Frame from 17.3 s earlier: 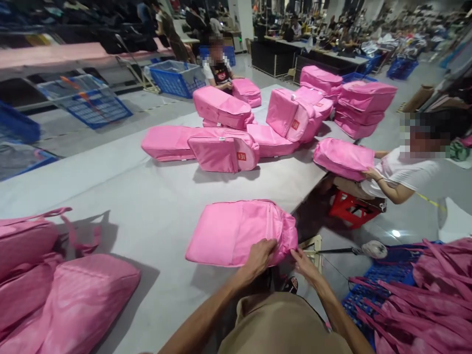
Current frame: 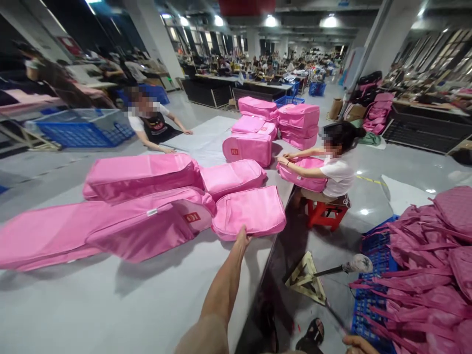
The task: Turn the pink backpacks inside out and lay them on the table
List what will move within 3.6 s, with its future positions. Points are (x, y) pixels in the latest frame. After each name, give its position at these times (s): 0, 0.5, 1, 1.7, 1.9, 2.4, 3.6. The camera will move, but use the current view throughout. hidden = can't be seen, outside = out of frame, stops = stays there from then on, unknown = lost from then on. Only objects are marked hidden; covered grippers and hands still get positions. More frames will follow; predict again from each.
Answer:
pink backpack: (249, 211) (247, 231) (243, 270) (244, 301) (238, 302) (225, 316) (229, 320)

